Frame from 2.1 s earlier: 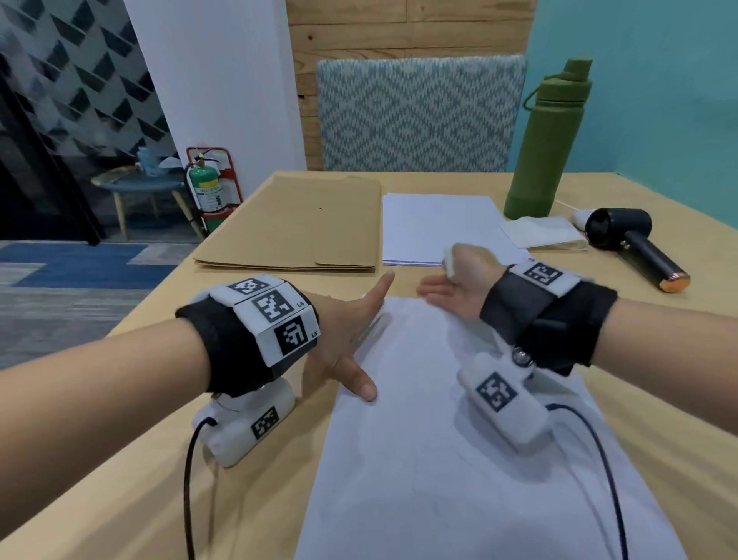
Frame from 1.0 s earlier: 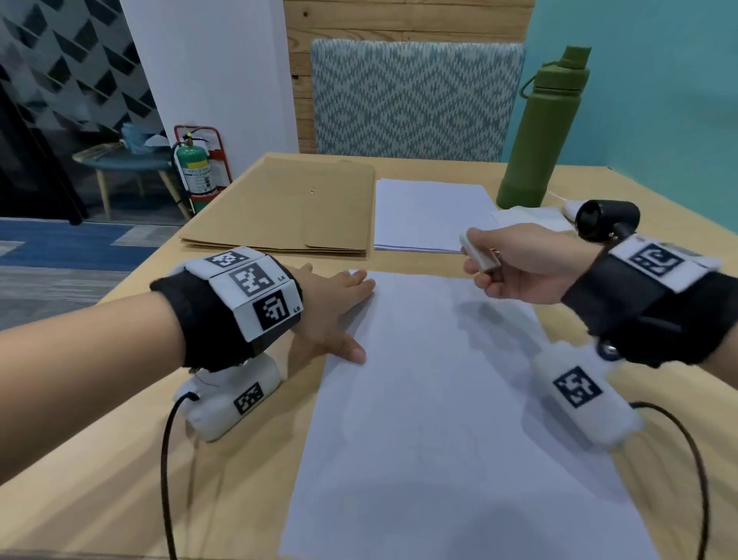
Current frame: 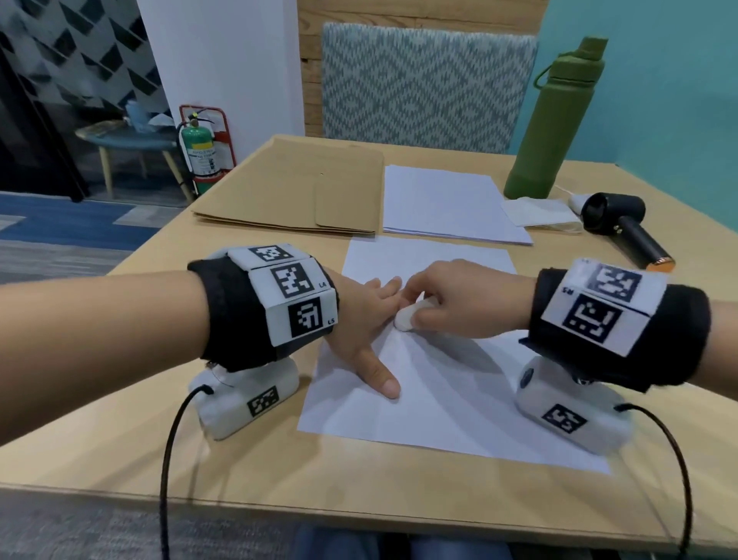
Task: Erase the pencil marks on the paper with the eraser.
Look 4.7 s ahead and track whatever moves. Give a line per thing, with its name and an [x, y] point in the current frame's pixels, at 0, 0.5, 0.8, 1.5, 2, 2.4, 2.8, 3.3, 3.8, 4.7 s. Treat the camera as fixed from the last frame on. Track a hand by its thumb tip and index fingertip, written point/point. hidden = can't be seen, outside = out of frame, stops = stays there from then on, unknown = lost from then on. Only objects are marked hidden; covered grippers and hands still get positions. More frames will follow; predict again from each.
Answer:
white paper sheet with pencil marks: [444, 352] [440, 378] [435, 366] [439, 360] [430, 334] [429, 334] [432, 333] [442, 353] [449, 358] [454, 358]
white eraser: [409, 316] [404, 350] [402, 339] [409, 340] [428, 368] [433, 368] [431, 369] [424, 318] [445, 312] [435, 318]
left hand: [394, 395]/[420, 292] [395, 394]/[411, 291] [395, 392]/[413, 289] [394, 394]/[411, 286] [395, 395]/[407, 284] [393, 398]/[407, 284] [393, 397]/[408, 284] [392, 397]/[410, 283] [417, 387]/[446, 305] [413, 403]/[436, 291]
right hand: [391, 315]/[392, 313] [394, 348]/[392, 352] [398, 337]/[397, 349] [401, 336]/[385, 336] [413, 371]/[407, 384] [413, 374]/[420, 388] [410, 371]/[411, 381] [411, 319]/[401, 325] [429, 316]/[440, 327] [424, 319]/[431, 336]

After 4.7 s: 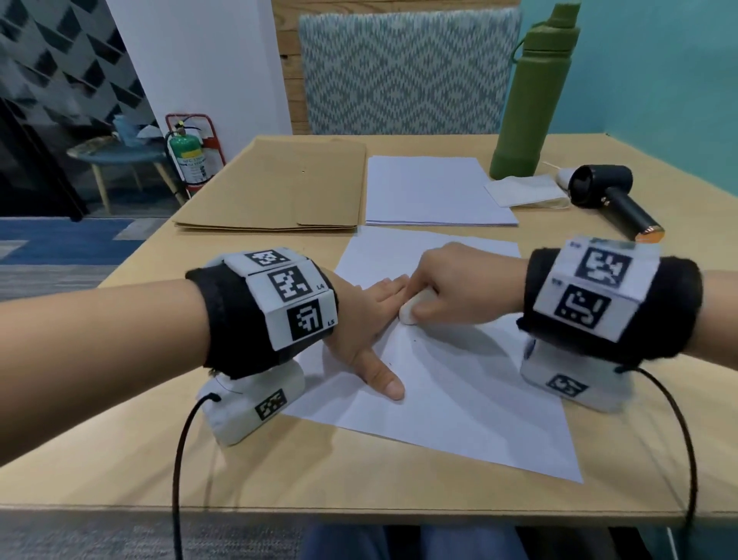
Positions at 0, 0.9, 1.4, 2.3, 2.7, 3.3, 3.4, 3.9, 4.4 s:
white paper sheet with pencil marks: [438, 346] [432, 367] [436, 353] [429, 330] [434, 339] [437, 354] [436, 354] [438, 352] [430, 334]
white eraser: [414, 308] [422, 352] [417, 329] [442, 363] [465, 383] [448, 323] [426, 313] [409, 317] [430, 361]
left hand: [398, 395]/[418, 280] [397, 396]/[413, 288] [399, 394]/[416, 284] [396, 396]/[412, 284] [398, 396]/[413, 282] [417, 378]/[387, 303] [418, 387]/[396, 290] [412, 403]/[399, 279] [414, 405]/[393, 285]
right hand: [403, 309]/[412, 326] [412, 352]/[434, 360] [407, 334]/[406, 347] [427, 362]/[466, 354] [444, 387]/[485, 380] [436, 326]/[457, 337] [415, 314]/[423, 326] [404, 312]/[392, 318] [421, 362]/[426, 375]

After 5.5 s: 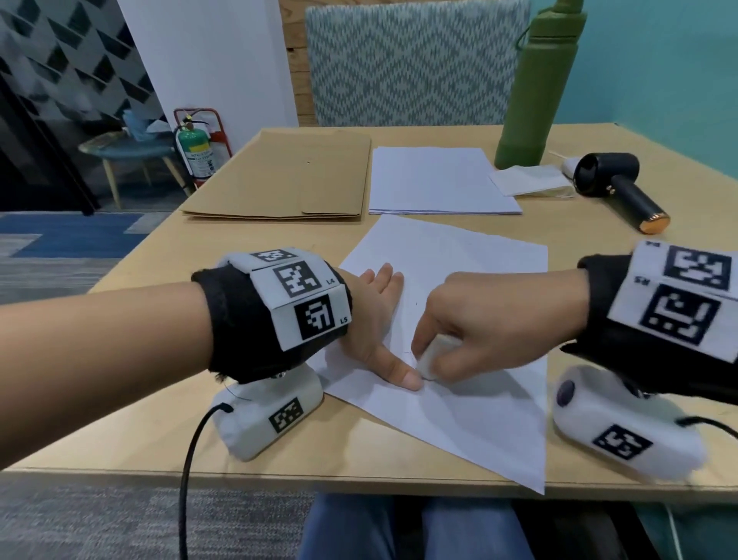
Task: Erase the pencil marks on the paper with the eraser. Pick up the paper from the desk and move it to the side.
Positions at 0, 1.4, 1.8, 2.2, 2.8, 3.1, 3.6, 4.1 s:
white paper sheet with pencil marks: [421, 323] [431, 341] [419, 319] [437, 355] [434, 322] [429, 325] [437, 327] [440, 324]
white eraser: [435, 356] [424, 305] [422, 359] [435, 333] [522, 245] [528, 277] [508, 276] [503, 282]
left hand: [416, 385]/[396, 268] [398, 387]/[402, 272] [397, 400]/[405, 279] [397, 398]/[405, 275] [366, 299]/[365, 263] [309, 336]/[347, 280] [357, 322]/[328, 299] [367, 281]/[338, 271]
right hand: [426, 361]/[442, 373] [416, 307]/[446, 313] [414, 357]/[429, 374] [426, 339]/[442, 350] [500, 230]/[520, 259] [517, 253]/[522, 284] [494, 260]/[504, 292] [489, 268]/[502, 297]

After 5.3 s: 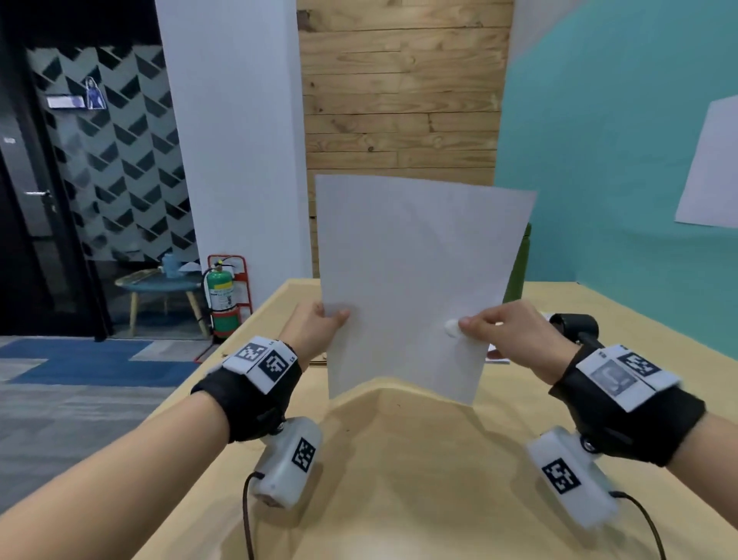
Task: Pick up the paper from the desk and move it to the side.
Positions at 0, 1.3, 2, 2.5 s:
white paper sheet with pencil marks: [415, 283] [465, 284] [460, 289] [682, 352]
white eraser: [454, 328] [484, 407] [680, 367] outside
left hand: [347, 310]/[353, 306] [397, 302]/[410, 309] [399, 302]/[411, 299] [611, 366]/[601, 367]
right hand: [454, 317]/[459, 336] [452, 396]/[463, 404] [633, 353]/[614, 360] outside

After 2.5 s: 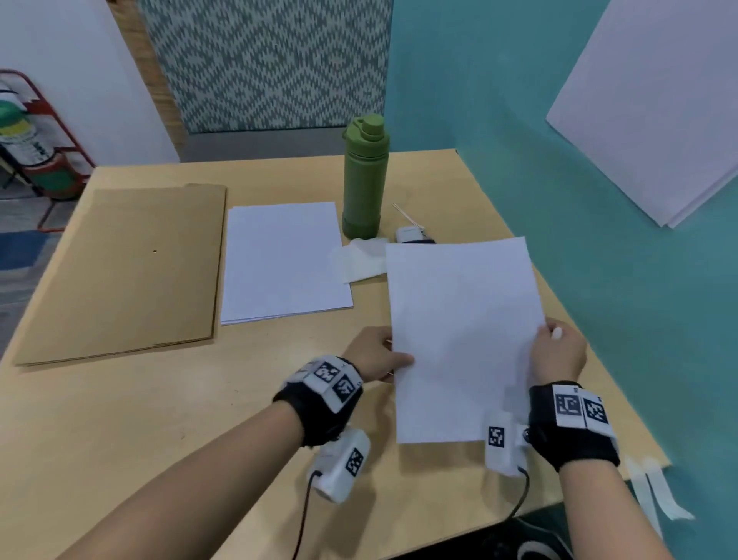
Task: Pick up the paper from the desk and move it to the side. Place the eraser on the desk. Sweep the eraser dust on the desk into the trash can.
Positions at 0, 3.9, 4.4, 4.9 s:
white paper sheet with pencil marks: [467, 341] [527, 345] stops
white eraser: [557, 333] [392, 292] stops

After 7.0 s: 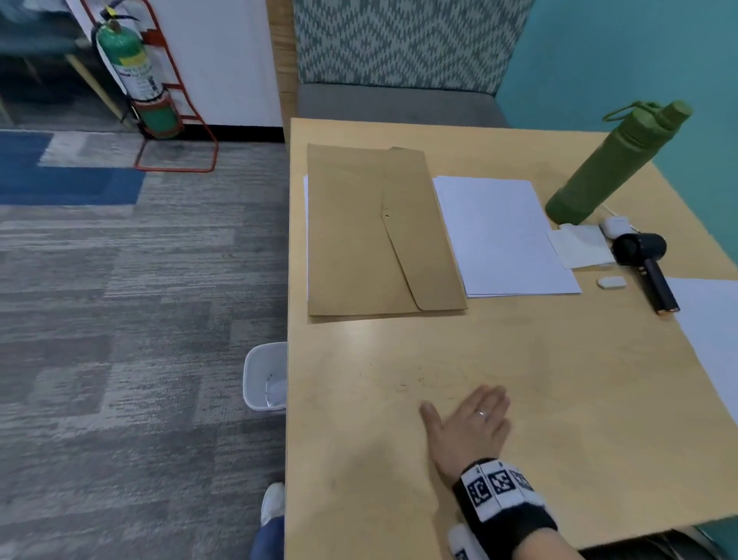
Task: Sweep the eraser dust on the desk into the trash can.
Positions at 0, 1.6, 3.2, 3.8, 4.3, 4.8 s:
small white plastic trash can: [268, 376] [268, 376] [268, 376] [258, 370] [248, 363] [245, 368]

